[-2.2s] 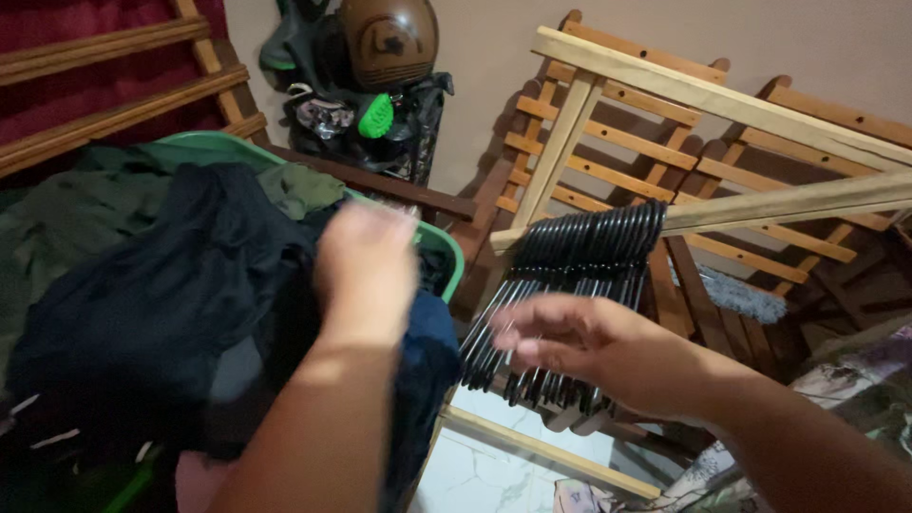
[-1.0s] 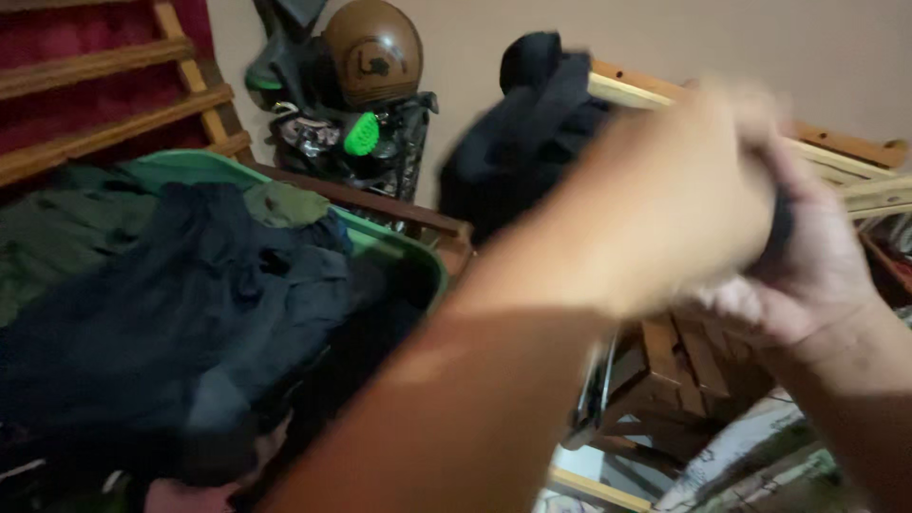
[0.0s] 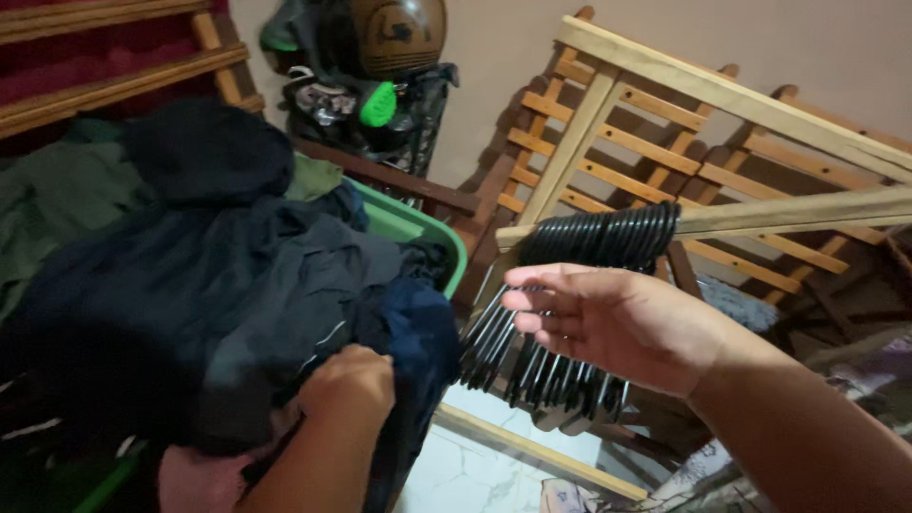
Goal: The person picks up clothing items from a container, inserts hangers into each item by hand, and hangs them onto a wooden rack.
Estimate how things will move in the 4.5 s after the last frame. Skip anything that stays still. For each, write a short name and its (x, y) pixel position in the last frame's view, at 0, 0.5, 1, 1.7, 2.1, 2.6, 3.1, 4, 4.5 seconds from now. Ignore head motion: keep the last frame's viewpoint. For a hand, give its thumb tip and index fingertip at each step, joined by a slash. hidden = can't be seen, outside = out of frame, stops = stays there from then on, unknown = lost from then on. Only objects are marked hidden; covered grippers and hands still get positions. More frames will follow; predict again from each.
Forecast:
black shorts with white stitching and checked pockets: (339, 339) (409, 338) (528, 234) (852, 180) (865, 321) outside outside outside outside
left hand: (392, 349)/(373, 353) (622, 222)/(600, 215) (427, 283)/(420, 241) (815, 128)/(751, 14) (777, 227)/(714, 174) outside outside outside outside
right hand: (561, 272)/(517, 279) (605, 209)/(552, 229) (671, 173)/(644, 134) (662, 227)/(619, 206) (872, 279)/(837, 272) outside outside outside outside

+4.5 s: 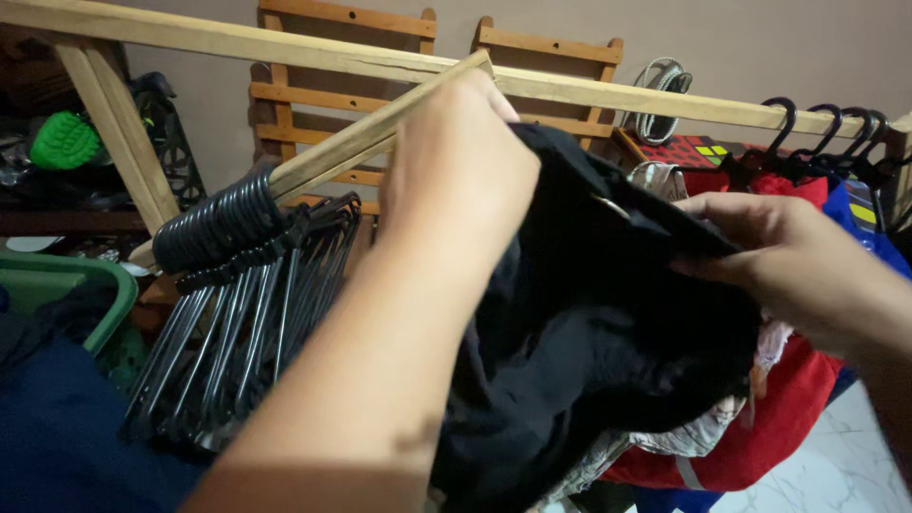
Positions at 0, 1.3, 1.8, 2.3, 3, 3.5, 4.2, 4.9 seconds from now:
black shorts with white stitching and checked pockets: (598, 313) (545, 360) (507, 358) (539, 341) (564, 364) (636, 295) (581, 378) (618, 369)
black plastic hanger: hidden hidden hidden hidden (397, 209) (430, 214) (476, 222) (545, 248)
left hand: (489, 142)/(496, 117) (460, 228)/(471, 219) (351, 237)/(354, 242) (313, 285)/(303, 265) (401, 249)/(400, 239) (513, 300)/(452, 294) (502, 292)/(470, 262) (493, 285)/(500, 299)
right hand: (681, 267)/(661, 233) (642, 290)/(627, 295) (608, 218)/(583, 169) (599, 222)/(580, 195) (620, 240)/(600, 199) (742, 157)/(728, 97) (712, 281)/(699, 236) (691, 271)/(699, 218)

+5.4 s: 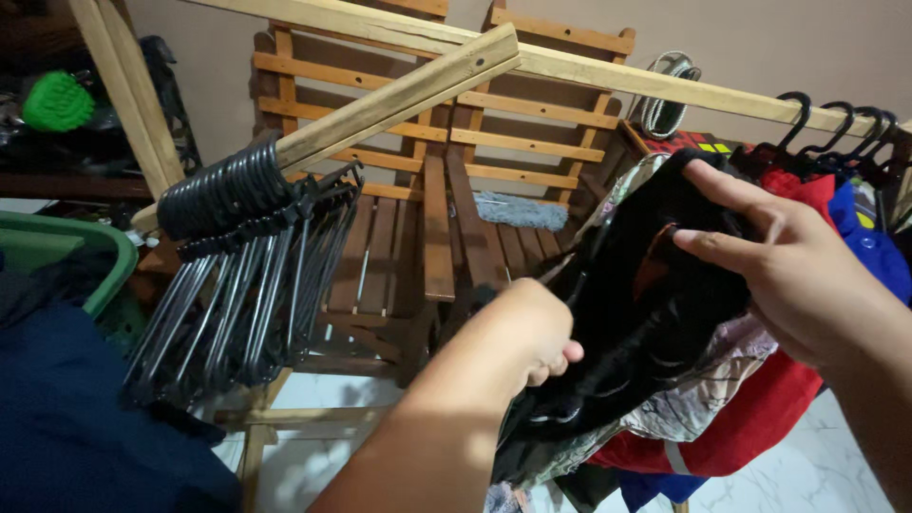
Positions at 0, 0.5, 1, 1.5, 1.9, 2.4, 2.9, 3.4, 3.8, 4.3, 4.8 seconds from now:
black shorts with white stitching and checked pockets: (634, 313) (671, 256) (666, 305) (654, 313) (633, 274) (512, 359) (605, 365) (577, 362) (619, 359) (603, 353) (592, 347)
black plastic hanger: (573, 292) (641, 341) (534, 251) (523, 246) (520, 301) (634, 213) (655, 216) (672, 211) (688, 207) (674, 208) (658, 172)
left hand: (563, 277)/(565, 292) (579, 269)/(594, 261) (534, 217)/(526, 224) (587, 229)/(553, 234) (625, 303)/(599, 297) (639, 254)/(638, 250) (437, 218)/(434, 204) (431, 139)/(427, 125) (547, 213)/(541, 186) (553, 172)/(552, 171) (544, 129)/(548, 118)
right hand: (690, 243)/(691, 179) (729, 213)/(732, 131) (762, 209)/(742, 137) (802, 204)/(777, 129) (766, 199)/(761, 125) (674, 271)/(664, 237) (716, 263)/(707, 236) (706, 323)/(678, 302) (749, 244)/(727, 225) (746, 270)/(749, 261) (746, 303)/(736, 276)

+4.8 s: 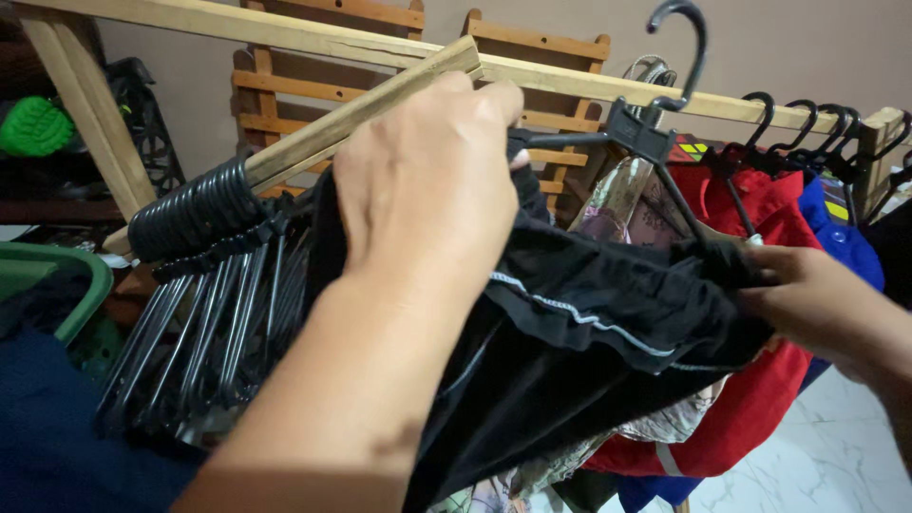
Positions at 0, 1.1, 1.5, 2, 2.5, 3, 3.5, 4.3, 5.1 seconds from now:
black shorts with white stitching and checked pockets: (570, 349) (561, 321) (571, 308) (578, 339) (611, 363) (591, 358) (590, 338) (609, 332) (577, 363)
black plastic hanger: (627, 171) (618, 73) (627, 77) (607, 122) (603, 186) (563, 208) (553, 181) (606, 169) (588, 193)
left hand: (504, 135)/(508, 123) (456, 74)/(451, 60) (495, 92)/(507, 51) (443, 122)/(460, 119) (504, 203)/(499, 207) (464, 237)/(466, 243) (438, 204)/(443, 217) (487, 222)/(490, 217) (499, 218)/(497, 222)
right hand: (722, 296)/(712, 270) (791, 222)/(748, 233) (778, 226)/(723, 216) (776, 237)/(733, 247) (761, 272)/(763, 288) (745, 284)/(775, 276) (767, 248)/(763, 244) (785, 238)/(747, 241) (774, 270)/(778, 263)

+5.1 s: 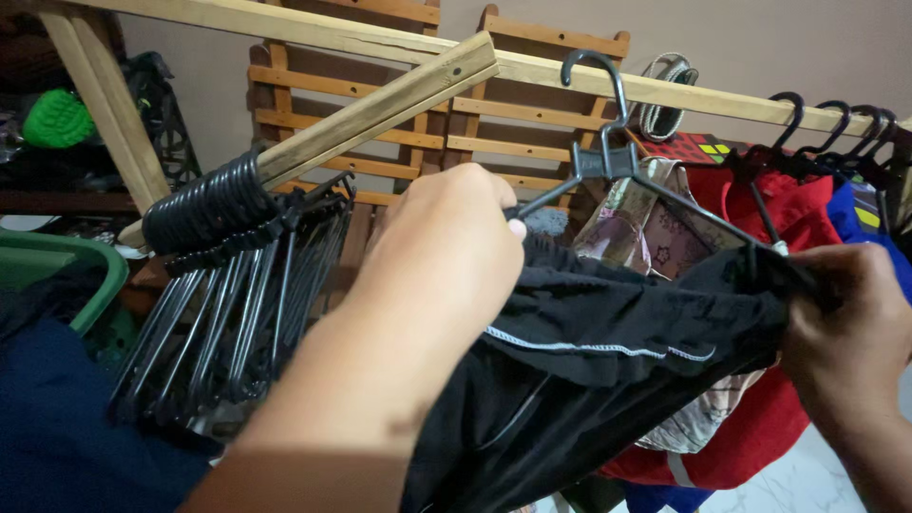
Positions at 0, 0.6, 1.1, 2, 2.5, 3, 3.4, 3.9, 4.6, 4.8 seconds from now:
black shorts with white stitching and checked pockets: (591, 370) (648, 338) (672, 315) (671, 306) (551, 349) (510, 370) (498, 373) (496, 352) (490, 372) (495, 380)
black plastic hanger: (606, 200) (661, 189) (696, 173) (694, 162) (641, 177) (572, 200) (546, 218) (607, 178) (553, 211) (552, 218)
left hand: (518, 223)/(515, 227) (541, 224)/(552, 231) (557, 232)/(563, 231) (557, 232)/(561, 223) (517, 172)/(522, 166) (438, 128)/(446, 117) (398, 174)/(385, 145) (320, 152)/(305, 147) (330, 166)/(314, 161) (332, 181)/(314, 174)
right hand: (796, 282)/(801, 275) (802, 252)/(819, 249) (805, 234)/(848, 216) (831, 232)/(828, 222) (783, 263)/(761, 209) (640, 293)/(614, 309) (638, 297)/(607, 304) (691, 271)/(685, 290) (633, 287)/(659, 315) (626, 298)/(649, 324)

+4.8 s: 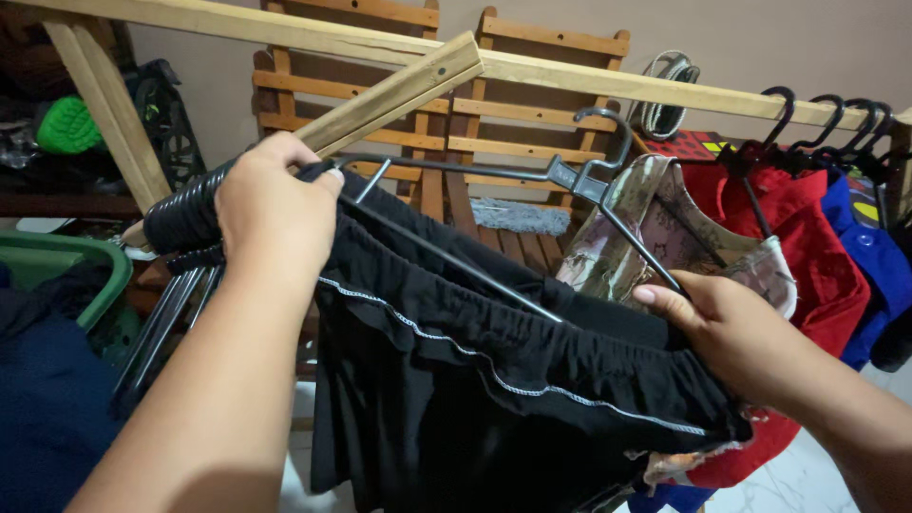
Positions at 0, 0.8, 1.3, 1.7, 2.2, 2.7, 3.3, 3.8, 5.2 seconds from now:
black shorts with white stitching and checked pockets: (499, 378) (521, 385) (549, 345) (580, 269) (588, 290) (592, 337) (551, 298) (532, 316) (675, 405)
black plastic hanger: (556, 214) (543, 222) (623, 158) (695, 67) (682, 85) (640, 104) (612, 65) (641, 93) (627, 191)
left hand: (334, 180)/(316, 173) (343, 217)/(339, 210) (351, 133)/(384, 140) (481, 285)/(461, 265) (432, 222)/(389, 160) (471, 94)/(461, 97) outside/(338, 15) (452, 7)/(434, 22) (670, 203)/(653, 235)
right hand: (633, 295)/(657, 322) (657, 295)/(666, 319) (750, 236)/(738, 259) (839, 83)/(820, 129) (818, 92)/(794, 152) (767, 156)/(774, 165) (743, 248)/(745, 224) (696, 231)/(791, 127) (714, 242)/(670, 278)

